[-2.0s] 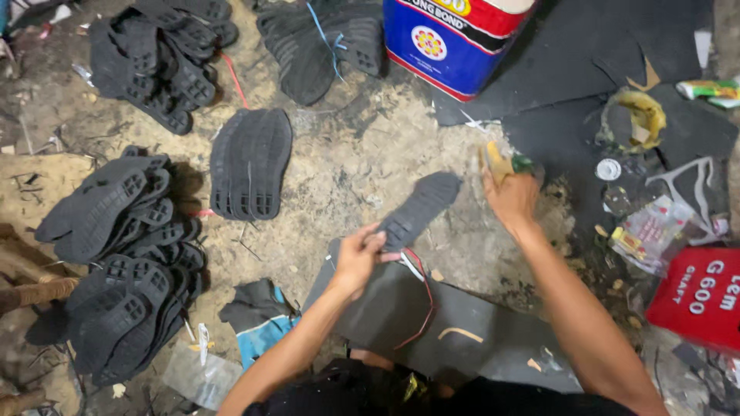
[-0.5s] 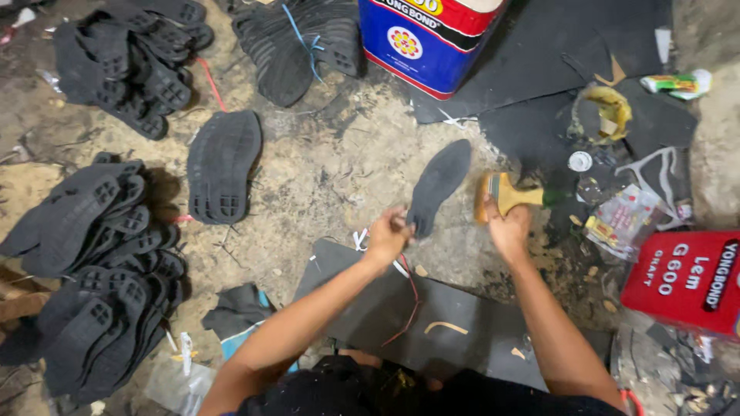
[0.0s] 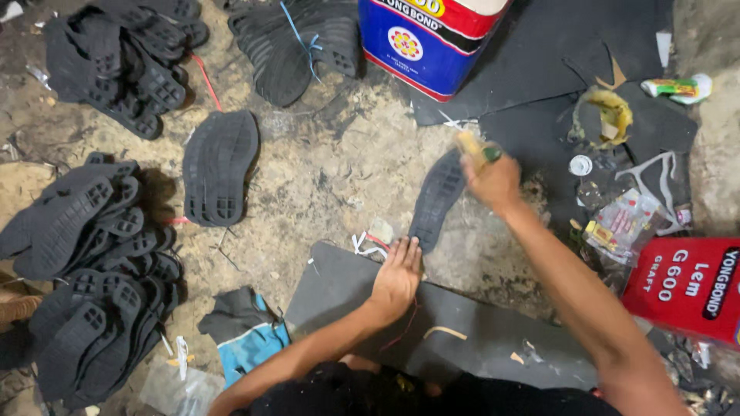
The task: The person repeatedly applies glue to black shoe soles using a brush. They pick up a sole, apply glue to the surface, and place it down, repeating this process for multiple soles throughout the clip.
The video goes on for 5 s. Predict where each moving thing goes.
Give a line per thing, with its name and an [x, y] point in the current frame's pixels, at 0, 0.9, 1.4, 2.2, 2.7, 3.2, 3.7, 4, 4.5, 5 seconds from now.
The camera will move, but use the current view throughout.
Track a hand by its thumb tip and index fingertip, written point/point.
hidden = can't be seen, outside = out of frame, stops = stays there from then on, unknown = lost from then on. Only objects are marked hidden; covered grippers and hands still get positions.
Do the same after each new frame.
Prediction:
wide wooden paintbrush: [478, 150] [458, 168] [515, 162] [488, 205] [450, 173] [436, 170] [508, 197] [554, 191] [553, 188] [430, 210]
black shoe sole: [437, 199] [433, 202] [442, 197] [421, 201] [416, 207] [417, 208] [430, 198] [216, 81] [420, 223] [404, 228]
left hand: [416, 275]/[417, 246] [412, 277]/[415, 246] [446, 197]/[441, 171] [401, 249]/[388, 211] [399, 278]/[402, 250] [403, 275]/[405, 248] [418, 237]/[413, 224] [228, 137]/[205, 111] [412, 259]/[426, 239] [385, 246]/[386, 234]
right hand: [451, 177]/[459, 167] [451, 182]/[445, 162] [490, 156]/[505, 148] [463, 203]/[468, 199] [433, 184]/[427, 176] [427, 172]/[435, 158] [482, 192]/[489, 188] [532, 183]/[547, 180] [527, 178]/[538, 168] [427, 222]/[432, 206]

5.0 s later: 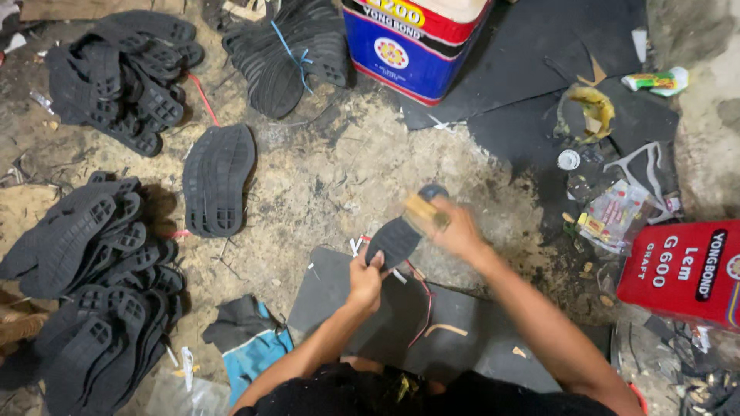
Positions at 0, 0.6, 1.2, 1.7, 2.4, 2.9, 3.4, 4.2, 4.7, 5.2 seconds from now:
wide wooden paintbrush: [425, 211] [480, 198] [461, 155] [471, 145] [417, 216] [505, 181] [499, 204] [480, 234] [482, 223] [470, 158]
black shoe sole: [401, 231] [432, 206] [432, 195] [430, 196] [437, 190] [433, 195] [217, 243] [85, 350] stops
black shoe sole: hidden hidden hidden hidden hidden hidden hidden [227, 172] [431, 194] [428, 204]
left hand: [384, 250]/[385, 238] [404, 256]/[414, 224] [413, 269]/[412, 238] [412, 269]/[412, 239] [403, 269]/[404, 240] [419, 248]/[416, 214] [216, 286]/[217, 272] [255, 199]/[224, 176] [426, 237]/[418, 213] [407, 285]/[409, 255]
right hand: [423, 224]/[427, 208] [464, 194]/[465, 195] [450, 177]/[456, 168] [455, 155]/[458, 148] [421, 213]/[415, 200] [484, 178]/[487, 174] [474, 202]/[474, 201] [456, 236]/[456, 238] [469, 225]/[480, 222] [451, 179]/[459, 172]

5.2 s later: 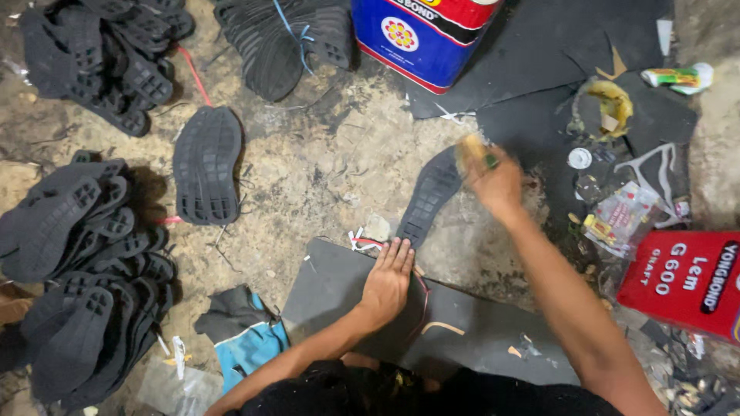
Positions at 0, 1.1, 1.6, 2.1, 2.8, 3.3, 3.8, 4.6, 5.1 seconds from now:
wide wooden paintbrush: [476, 151] [417, 227] [525, 186] [548, 199] [420, 214] [426, 227] [519, 148] [568, 189] [553, 193]
black shoe sole: [430, 196] [435, 190] [441, 196] [436, 187] [429, 187] [429, 190] [425, 195] [111, 205] [384, 180]
left hand: [404, 279]/[408, 248] [410, 279]/[410, 252] [451, 189]/[439, 153] [417, 226]/[409, 197] [399, 281]/[401, 252] [400, 281]/[402, 252] [410, 254]/[402, 226] [250, 228]/[190, 209] [369, 188]/[370, 187]
right hand: [456, 172]/[464, 165] [420, 220]/[415, 200] [502, 180]/[509, 175] [520, 190]/[524, 191] [418, 211]/[414, 197] [427, 211]/[429, 203] [491, 153]/[498, 146] [540, 180]/[541, 176] [528, 184]/[530, 179]

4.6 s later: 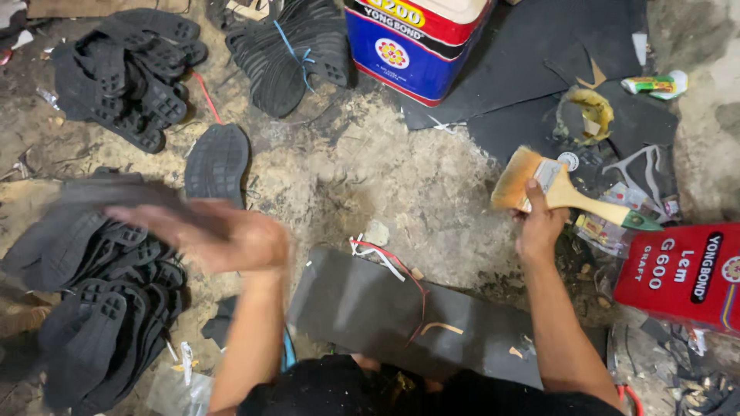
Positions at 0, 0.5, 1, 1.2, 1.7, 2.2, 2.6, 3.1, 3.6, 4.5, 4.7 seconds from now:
wide wooden paintbrush: [557, 191] [543, 194] [539, 188] [543, 190] [430, 209] [465, 173] [478, 196] [414, 227] [424, 182] [414, 204] [470, 140]
black shoe sole: [133, 202] [381, 186] [408, 185] [411, 208] [407, 228] [409, 210] [408, 202] [420, 190] [415, 197] [418, 191] [416, 198]
left hand: [255, 226]/[202, 206] [367, 193]/[369, 193] [389, 245]/[405, 213] [415, 258]/[419, 225] [386, 252]/[388, 240] [427, 261]/[410, 215] [386, 252]/[386, 219] [402, 278]/[399, 239] [397, 271]/[399, 238] [383, 271]/[388, 241] [387, 265]/[389, 239]
right hand: [530, 182]/[532, 179] [518, 186]/[521, 182] [514, 181]/[517, 178] [517, 184]/[526, 176] [433, 212]/[442, 207] [446, 178]/[454, 174] [457, 196]/[455, 198] [418, 223]/[417, 204] [415, 190]/[413, 172] [417, 206]/[418, 200] [455, 154]/[462, 154]

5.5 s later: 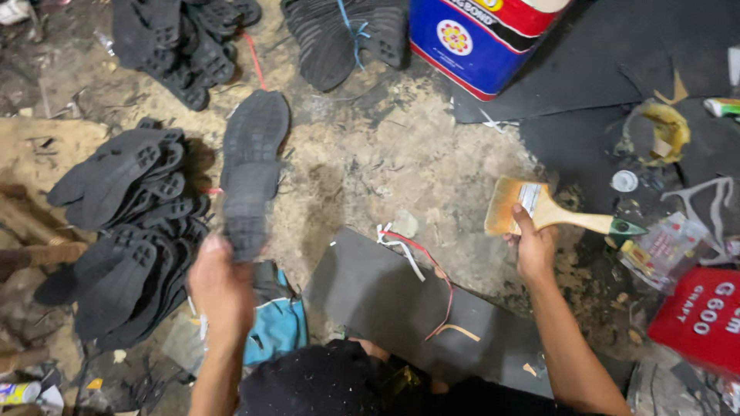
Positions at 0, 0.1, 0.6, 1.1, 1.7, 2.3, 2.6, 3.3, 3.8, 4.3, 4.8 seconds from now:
wide wooden paintbrush: [543, 211] [536, 210] [546, 217] [530, 215] [459, 231] [515, 150] [479, 207] [561, 173] [587, 219] [453, 208] [462, 171]
black shoe sole: [247, 208] [155, 218] [126, 274] stops
black shoe sole: hidden hidden [263, 142] [375, 170] [465, 203] [462, 206] [462, 207] [471, 197] [469, 181] [451, 188] [446, 195]
left hand: [242, 251]/[233, 248] [163, 283]/[173, 266] [277, 188]/[244, 167] [366, 180]/[360, 169] [429, 280]/[435, 252] [429, 281]/[437, 251] [428, 283]/[436, 253] [455, 233]/[452, 217] [461, 198]/[455, 208] [413, 263]/[418, 234] [415, 265]/[417, 235]
right hand: [516, 207]/[516, 206] [509, 205]/[508, 203] [518, 214]/[518, 213] [506, 216]/[510, 217] [456, 229]/[455, 212] [489, 169]/[508, 176] [475, 208]/[478, 195] [531, 166]/[546, 171] [559, 206]/[571, 204] [451, 205]/[452, 189] [449, 181]/[457, 174]

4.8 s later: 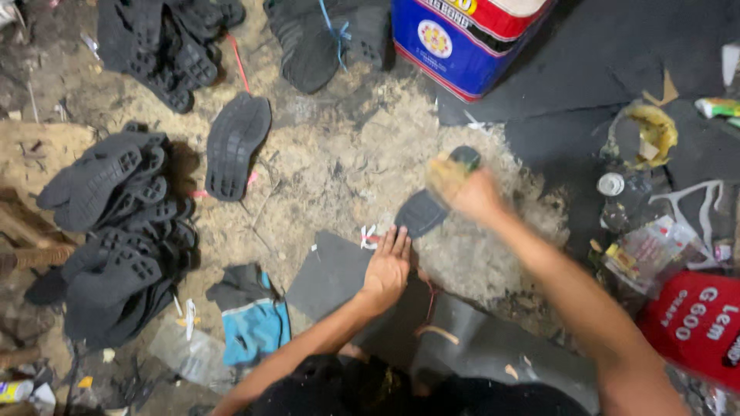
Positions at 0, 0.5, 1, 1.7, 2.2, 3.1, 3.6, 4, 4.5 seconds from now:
wide wooden paintbrush: [449, 173] [520, 183] [539, 211] [582, 213] [579, 214] [554, 212] [487, 170] [507, 192] [548, 207]
black shoe sole: [434, 196] [440, 193] [452, 197] [245, 187] [386, 144] [431, 203] [427, 219] [452, 206] [457, 206]
left hand: [402, 267]/[405, 237] [414, 239]/[400, 201] [440, 242]/[430, 207] [351, 222]/[340, 192] [341, 167]/[341, 141] [405, 231]/[408, 221] [400, 244]/[405, 238] [431, 268]/[433, 216] [435, 252]/[435, 221]
right hand: [435, 183]/[444, 176] [497, 172]/[511, 163] [513, 200]/[521, 199] [556, 198]/[567, 192] [558, 201]/[574, 190] [520, 204]/[531, 196] [463, 177]/[470, 158] [472, 192]/[472, 188] [516, 192]/[523, 191]

